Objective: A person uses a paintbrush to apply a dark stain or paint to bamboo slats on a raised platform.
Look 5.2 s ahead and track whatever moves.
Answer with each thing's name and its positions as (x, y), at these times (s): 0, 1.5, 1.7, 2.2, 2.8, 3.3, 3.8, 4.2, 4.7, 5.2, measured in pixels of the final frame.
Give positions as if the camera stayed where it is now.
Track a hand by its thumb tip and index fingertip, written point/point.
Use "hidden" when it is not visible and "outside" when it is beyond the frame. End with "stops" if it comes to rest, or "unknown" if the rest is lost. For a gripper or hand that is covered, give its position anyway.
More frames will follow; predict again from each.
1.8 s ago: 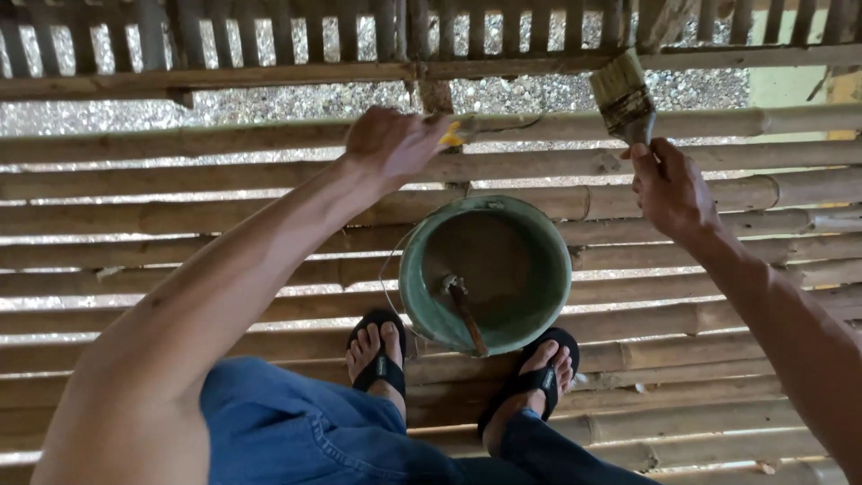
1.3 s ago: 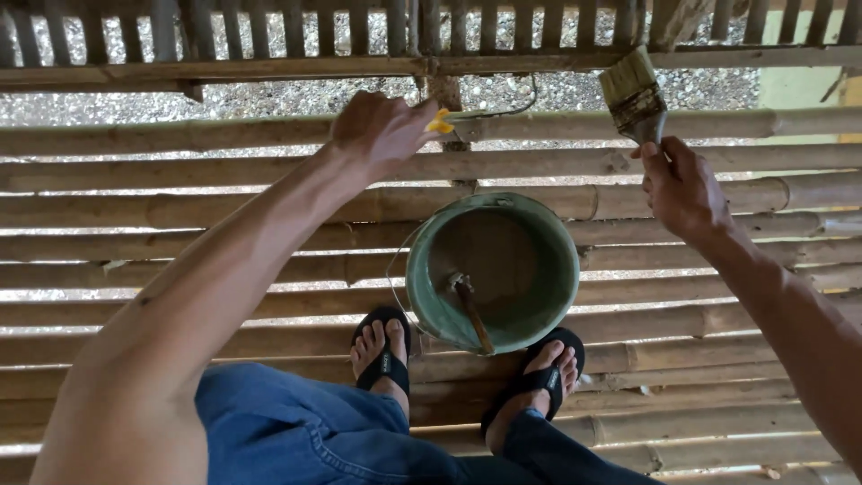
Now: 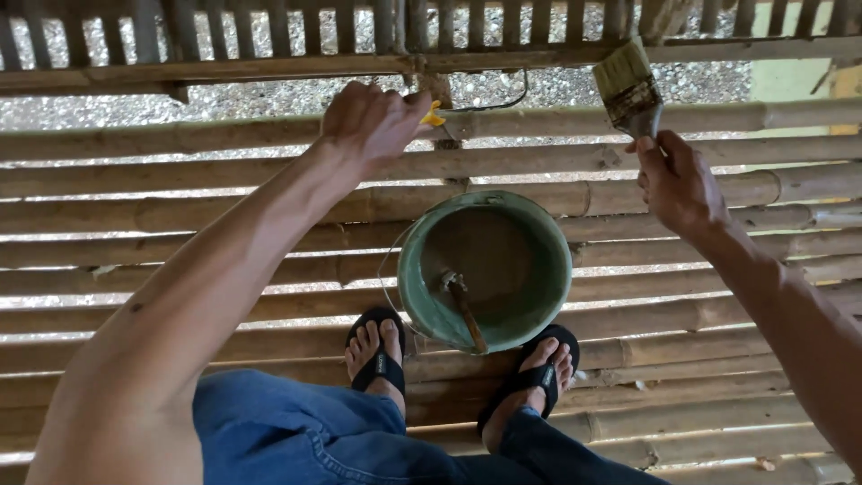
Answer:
wide paintbrush with pale bristles: (633, 104) (560, 123) (557, 117) (521, 125) (540, 117) (503, 122) (515, 137) (546, 144) (539, 140) (524, 142)
yellow-handled paint roller frame: (459, 110) (504, 108) (505, 109) (473, 119) (489, 110) (455, 113) (459, 120) (488, 126) (490, 115) (476, 120)
left hand: (426, 129)/(425, 84) (473, 114)/(456, 106) (472, 117)/(454, 114) (432, 135)/(417, 134) (454, 121)/(439, 123) (400, 127)/(396, 127) (418, 130)/(406, 131) (446, 133)/(439, 132) (440, 119)/(438, 126) (436, 131)/(423, 133)
right hand: (647, 139)/(632, 157) (580, 154)/(583, 149) (570, 154)/(576, 156) (533, 164)/(544, 168) (550, 161)/(561, 165) (518, 162)/(531, 152) (530, 176)/(543, 173) (560, 184)/(570, 192) (553, 183)/(564, 183) (546, 180)/(556, 185)

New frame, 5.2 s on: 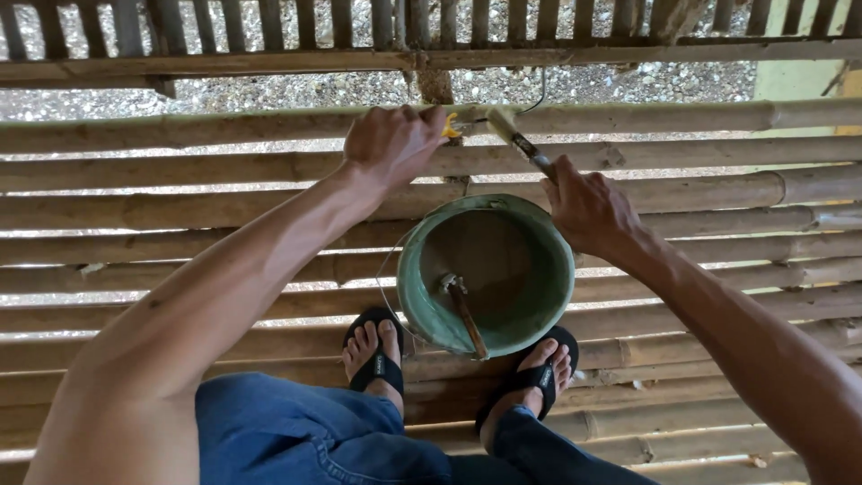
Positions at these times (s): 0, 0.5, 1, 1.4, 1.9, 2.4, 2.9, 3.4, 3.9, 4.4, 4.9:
wide paintbrush with pale bristles: (523, 144) (518, 137) (524, 138) (500, 137) (527, 137) (534, 140) (545, 145) (543, 145) (508, 137) (494, 131) (501, 132)
yellow-handled paint roller frame: (473, 121) (463, 122) (461, 117) (431, 123) (422, 119) (441, 120) (443, 118) (451, 117) (391, 112) (375, 119) (351, 126)
left hand: (432, 133)/(418, 136) (427, 142)/(410, 134) (406, 126)/(399, 132) (393, 144)/(374, 137) (372, 128)/(362, 132) (410, 146)/(392, 132) (395, 129)/(392, 136) (397, 129)/(399, 131) (354, 126)/(335, 128) (315, 131)/(316, 133) (303, 139)/(289, 146)
right hand: (546, 184)/(555, 188) (537, 176)/(546, 180) (540, 175)/(551, 180) (526, 174)/(536, 180) (549, 171)/(559, 177) (552, 179)/(564, 184) (569, 180)/(577, 189) (562, 178)/(573, 189) (531, 172)/(546, 179) (515, 165)/(533, 172) (526, 166)/(541, 176)

